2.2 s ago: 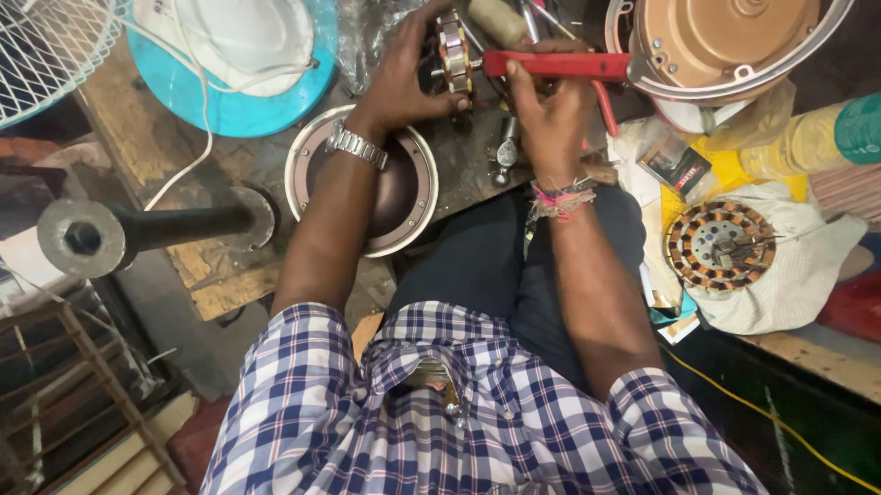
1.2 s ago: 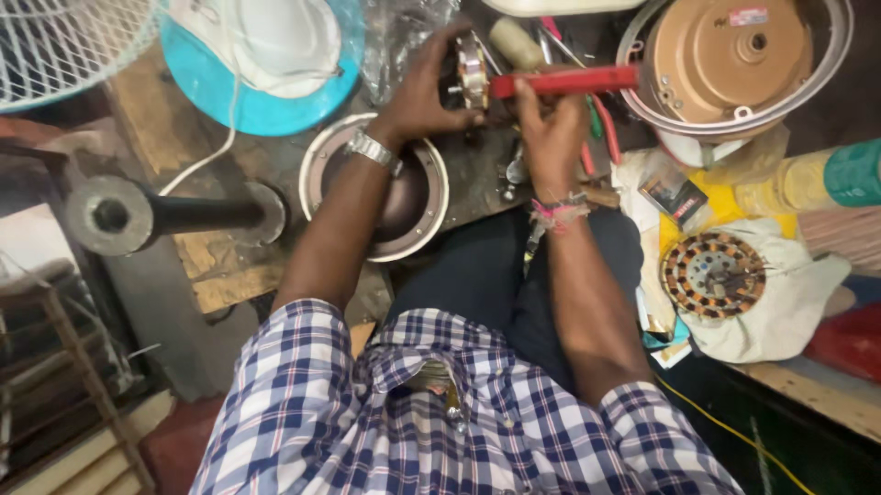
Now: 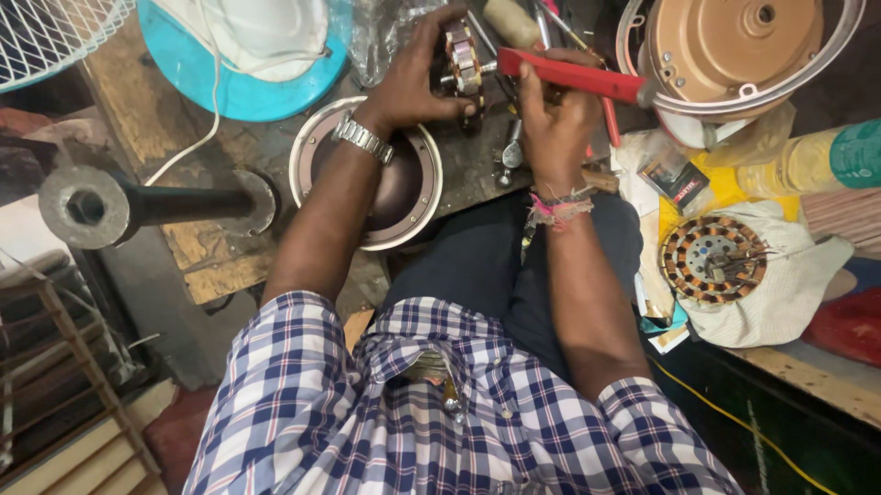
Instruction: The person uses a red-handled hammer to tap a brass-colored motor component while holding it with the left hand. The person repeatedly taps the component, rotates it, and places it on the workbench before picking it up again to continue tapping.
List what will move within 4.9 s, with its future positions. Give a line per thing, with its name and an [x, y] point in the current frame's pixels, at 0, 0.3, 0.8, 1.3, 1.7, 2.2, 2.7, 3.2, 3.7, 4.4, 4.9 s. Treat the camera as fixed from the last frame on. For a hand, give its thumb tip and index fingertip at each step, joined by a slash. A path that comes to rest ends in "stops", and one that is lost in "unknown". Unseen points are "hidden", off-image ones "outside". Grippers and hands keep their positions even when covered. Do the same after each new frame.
red-handled metal striking tool: [575, 76] [565, 69] [602, 86] [590, 84] [586, 76] [600, 94] [546, 79] [602, 85] [581, 88] [605, 94] [553, 77]
brass-colored motor stator with shaft: [464, 69] [466, 61] [467, 66] [460, 67] [461, 70] [461, 76] [459, 77] [463, 78] [448, 79] [465, 76] [464, 72]
left hand: [472, 108]/[460, 6] [471, 110]/[460, 10] [467, 113]/[460, 13] [475, 113]/[459, 12] [475, 119]/[458, 5] [472, 122]/[458, 14] [474, 124]/[459, 17] [473, 129]/[462, 24] [467, 124]/[456, 13] [472, 131]/[464, 20] [476, 128]/[464, 16]
right hand: [532, 69]/[552, 58] [518, 70]/[541, 58] [541, 63]/[567, 54] [542, 71]/[565, 61] [537, 66]/[557, 55] [528, 70]/[548, 58] [506, 84]/[526, 70] [542, 75]/[556, 68] [529, 75]/[547, 64] [547, 78]/[569, 70] [512, 79]/[536, 63]

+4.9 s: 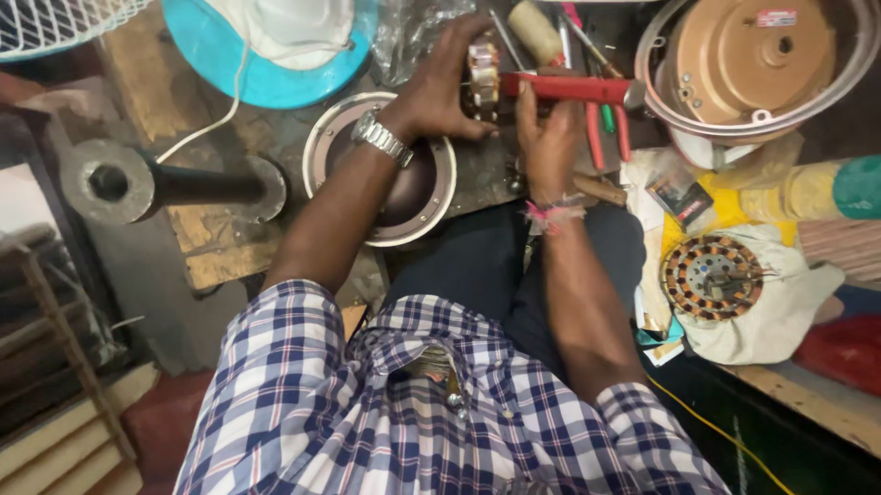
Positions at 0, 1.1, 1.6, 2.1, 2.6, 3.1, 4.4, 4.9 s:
red-handled metal striking tool: [571, 88] [616, 113] [607, 119] [605, 79] [615, 77] [584, 72] [598, 84] [577, 87]
right hand: [531, 87]/[555, 74] [553, 83]/[564, 76] [559, 99]/[576, 91] [606, 71]/[585, 71] [606, 68]/[592, 69] [588, 69]/[565, 67] [575, 70]/[566, 68] [530, 74]/[540, 72]

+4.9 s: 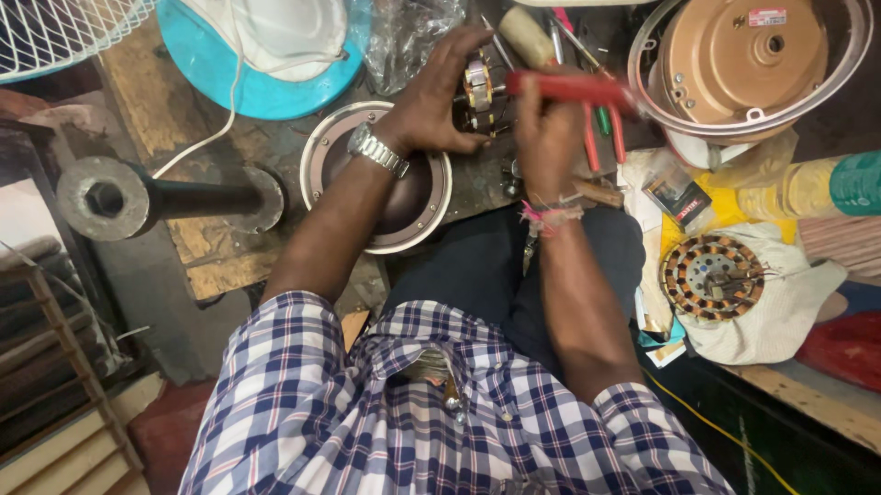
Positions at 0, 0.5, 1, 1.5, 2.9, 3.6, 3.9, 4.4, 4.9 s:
red-handled metal striking tool: [575, 89] [620, 83] [627, 72] [522, 63] [641, 102] [606, 94] [628, 105] [594, 90] [612, 102]
brass-colored motor stator with shaft: [479, 92] [477, 95] [478, 93] [477, 93] [491, 62] [511, 68] [509, 70] [505, 67] [494, 51]
left hand: [479, 144]/[486, 37] [476, 141]/[483, 47] [478, 141]/[485, 46] [476, 139]/[486, 44] [498, 37]/outside [517, 53]/[519, 13] [517, 54]/[519, 14] [513, 48]/[513, 9] [501, 71]/[492, 12]
right hand: [528, 77]/[538, 75] [557, 71]/[561, 67] [571, 81]/[565, 79] [505, 110]/[518, 90] [584, 100]/[606, 88] [550, 81]/[576, 72] [568, 84]/[600, 72] [551, 78]/[572, 73] [559, 82]/[585, 80]

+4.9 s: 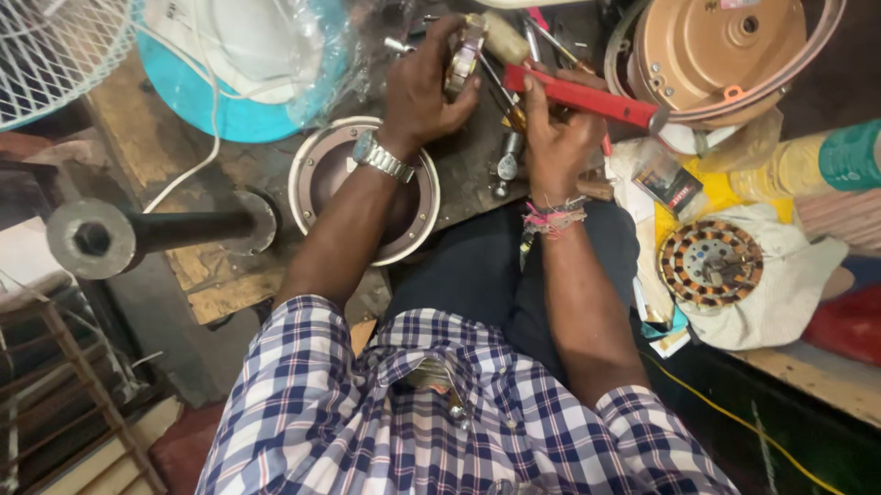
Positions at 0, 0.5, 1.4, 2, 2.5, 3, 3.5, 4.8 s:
red-handled metal striking tool: [585, 98] [587, 108] [581, 99] [578, 105] [536, 94] [573, 111] [565, 106] [574, 107]
brass-colored motor stator with shaft: [465, 58] [460, 66] [451, 66] [461, 63] [459, 67] [456, 73] [451, 74] [433, 80]
left hand: [475, 77]/[459, 21] [472, 66]/[460, 26] [475, 59]/[449, 24] [465, 62]/[459, 25] [464, 63]/[456, 26] [469, 53]/[450, 33] [456, 81]/[436, 67] [446, 87]/[413, 85]
right hand: [531, 83]/[556, 79] [529, 84]/[556, 78] [527, 85]/[549, 82] [524, 87]/[548, 81] [490, 89]/[513, 82] [518, 97]/[538, 94] stops

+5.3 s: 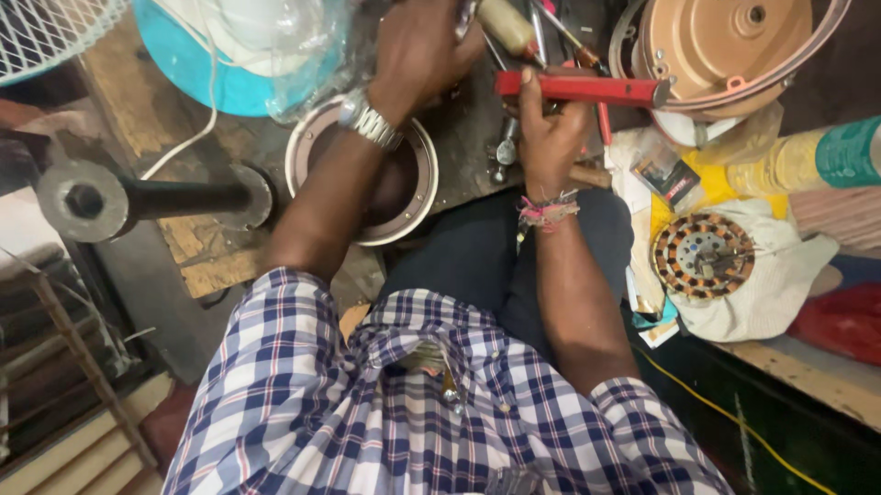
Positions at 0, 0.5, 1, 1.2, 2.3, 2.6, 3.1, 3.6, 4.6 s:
red-handled metal striking tool: [582, 88] [593, 87] [540, 73] [559, 85] [542, 80] [540, 73] [575, 89] [572, 93] [593, 95]
brass-colored motor stator with shaft: [464, 28] [455, 74] [459, 77] [462, 73] [460, 83] [462, 81] [452, 84] [459, 81] [455, 91]
left hand: [484, 26]/[464, 3] [465, 42]/[460, 16] [472, 43]/[464, 17] [473, 48]/[464, 20] [469, 49]/[467, 22] [469, 49]/[463, 26] [472, 49]/[443, 20] [470, 50]/[465, 24] [457, 68]/[451, 38]
right hand: [527, 81]/[542, 82] [530, 63]/[552, 56] [498, 69]/[519, 56] [510, 68]/[518, 59] [498, 83]/[524, 73] [500, 79]/[533, 65] [517, 77]/[532, 77] [519, 76]/[536, 72] [538, 67]/[553, 61]

